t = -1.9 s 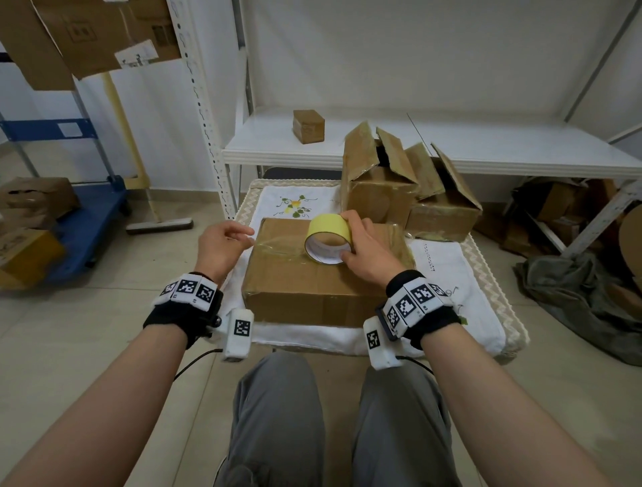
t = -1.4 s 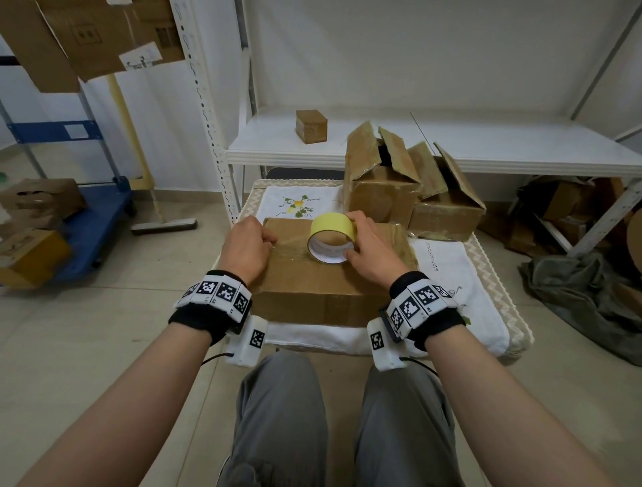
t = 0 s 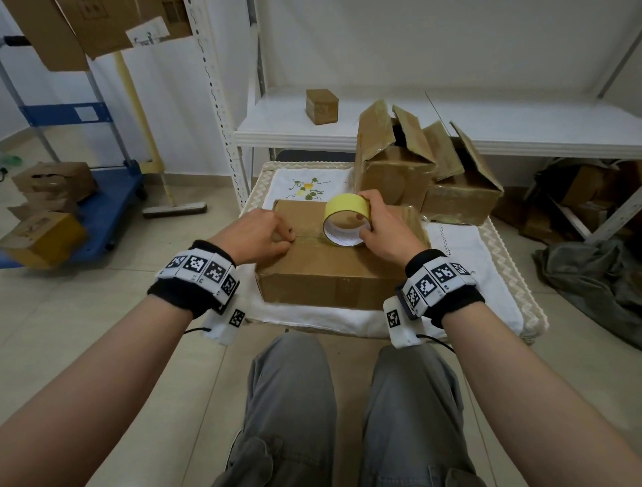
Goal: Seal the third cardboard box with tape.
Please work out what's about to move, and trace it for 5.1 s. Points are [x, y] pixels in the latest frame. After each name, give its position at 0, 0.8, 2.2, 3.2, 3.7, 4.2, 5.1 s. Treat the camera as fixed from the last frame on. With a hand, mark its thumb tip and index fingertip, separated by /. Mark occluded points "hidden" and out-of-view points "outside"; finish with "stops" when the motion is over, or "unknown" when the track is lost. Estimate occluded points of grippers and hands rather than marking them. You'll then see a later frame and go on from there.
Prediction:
yellow tape roll: [346, 220] [343, 218] [361, 217] [386, 219] [382, 219] [386, 220] [380, 222]
left hand: [290, 242]/[294, 238] [310, 237]/[310, 232] [323, 237]/[326, 232] [334, 242]/[334, 234] [351, 236]/[351, 234] [353, 237]/[353, 233] [352, 238]/[348, 233]
right hand: [366, 228]/[358, 200] [357, 226]/[361, 205] [380, 225]/[374, 203] [410, 221]/[398, 201] [399, 227]/[398, 209] [405, 226]/[400, 213] [394, 231]/[395, 216]

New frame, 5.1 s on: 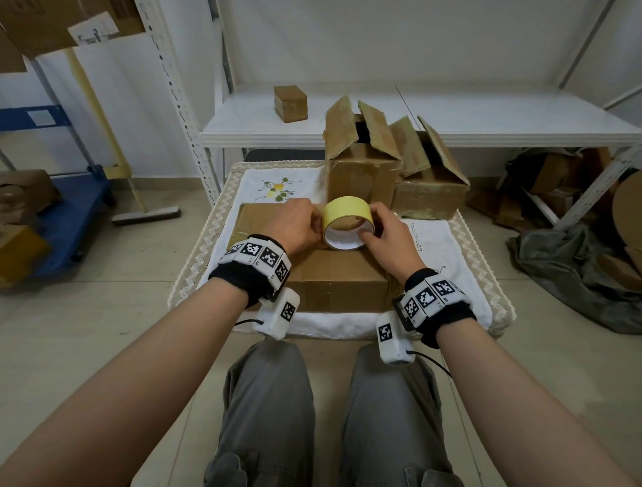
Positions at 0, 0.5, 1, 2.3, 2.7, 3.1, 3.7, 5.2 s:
yellow tape roll: [347, 222] [372, 221] [368, 220] [379, 219] [387, 218] [404, 219] [404, 220] [414, 233]
left hand: [321, 240]/[315, 235] [326, 246]/[322, 240] [341, 235]/[338, 235] [355, 242]/[351, 237] [360, 246]/[353, 231] [358, 243]/[354, 232] [359, 240]/[353, 219] [348, 278]/[359, 225]
right hand: [361, 231]/[362, 216] [395, 229]/[380, 192] [378, 234]/[379, 204] [385, 224]/[390, 221] [407, 219]/[405, 213] [421, 218]/[416, 221] [407, 221]/[405, 218] [419, 237]/[417, 235]

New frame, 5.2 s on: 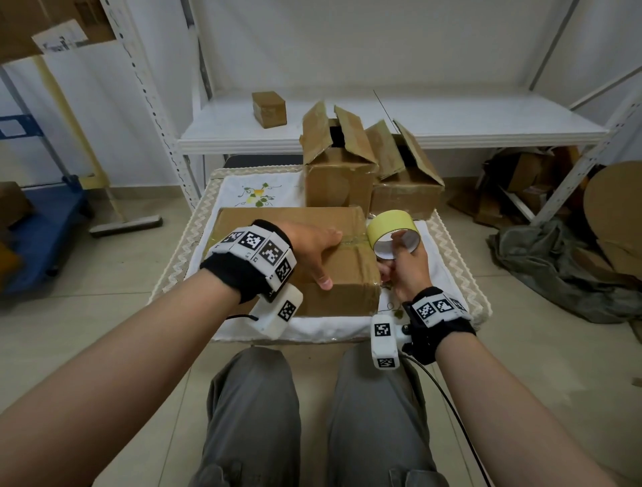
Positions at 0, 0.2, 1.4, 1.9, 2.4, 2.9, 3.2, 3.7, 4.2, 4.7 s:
yellow tape roll: [392, 234] [393, 229] [400, 238] [403, 245] [399, 237] [399, 233] [400, 232] [399, 252] [392, 248] [399, 242]
small pink cutter: [387, 276] [387, 276] [387, 276] [387, 276] [387, 276] [385, 275] [390, 274] [458, 239] [419, 234] [416, 221]
left hand: [327, 281]/[337, 228] [328, 285]/[337, 230] [376, 296]/[364, 233] [379, 297]/[363, 235] [395, 229]/[377, 205] [390, 234]/[376, 218] [389, 233]/[376, 216] [404, 254]/[398, 220] [388, 264]/[373, 223] [388, 266]/[376, 228]
right hand: [397, 238]/[395, 236] [405, 239]/[398, 231] [406, 253]/[408, 232] [413, 253]/[411, 242] [405, 266]/[395, 243] [386, 276]/[383, 270] [379, 284]/[383, 269] [448, 239]/[449, 229] [404, 257]/[399, 218] [425, 239]/[401, 220]

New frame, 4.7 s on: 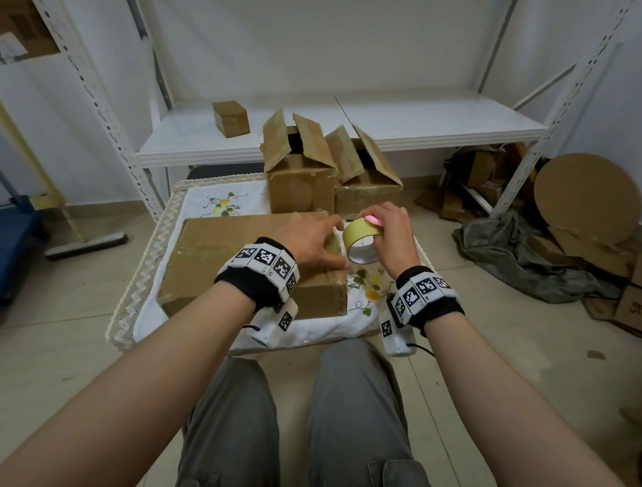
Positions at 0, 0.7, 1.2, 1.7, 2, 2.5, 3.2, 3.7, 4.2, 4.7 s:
yellow tape roll: [362, 241] [360, 254] [359, 254] [355, 253] [353, 251] [354, 251] [356, 251] [360, 255] [363, 257] [371, 254]
small pink cutter: [373, 220] [381, 216] [357, 216] [352, 216] [349, 213] [349, 218] [349, 224] hidden hidden hidden
left hand: [352, 265]/[339, 230] [352, 266]/[340, 226] [350, 267]/[334, 228] [350, 265]/[333, 227] [351, 265]/[332, 227] [352, 267]/[331, 228] [351, 266]/[333, 229] [352, 265]/[340, 237] [361, 285]/[339, 234] [359, 287]/[331, 240]
right hand: [385, 237]/[362, 220] [379, 216]/[373, 213] [364, 216]/[355, 207] [350, 227]/[350, 218] [347, 223]/[347, 217] [340, 221]/[339, 228] [356, 213]/[351, 218] [376, 249]/[373, 250] [346, 233]/[352, 239] [368, 234]/[372, 237]

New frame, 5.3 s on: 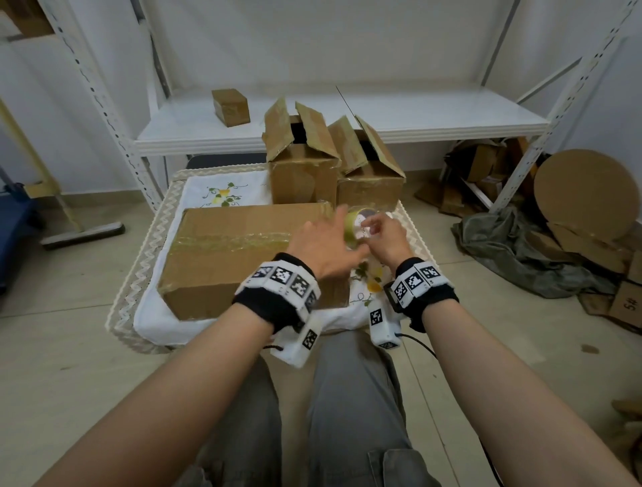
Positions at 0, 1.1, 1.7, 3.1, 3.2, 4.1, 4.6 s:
yellow tape roll: [362, 226] [342, 226] stops
long brown cardboard box: [256, 258] [256, 259] [257, 258] [242, 257] [234, 249] [165, 169] [189, 157]
left hand: [370, 242]/[345, 203] [217, 232]/[190, 229] [216, 232]/[191, 228] [173, 216]/[175, 244] [159, 202]/[178, 228] [113, 141]/[158, 161] [150, 182]/[180, 194]
right hand: [360, 240]/[360, 228] [336, 228]/[342, 217] [346, 234]/[344, 225] [304, 227]/[318, 243] [299, 219]/[312, 230] [197, 238]/[175, 144] [225, 216]/[163, 164]

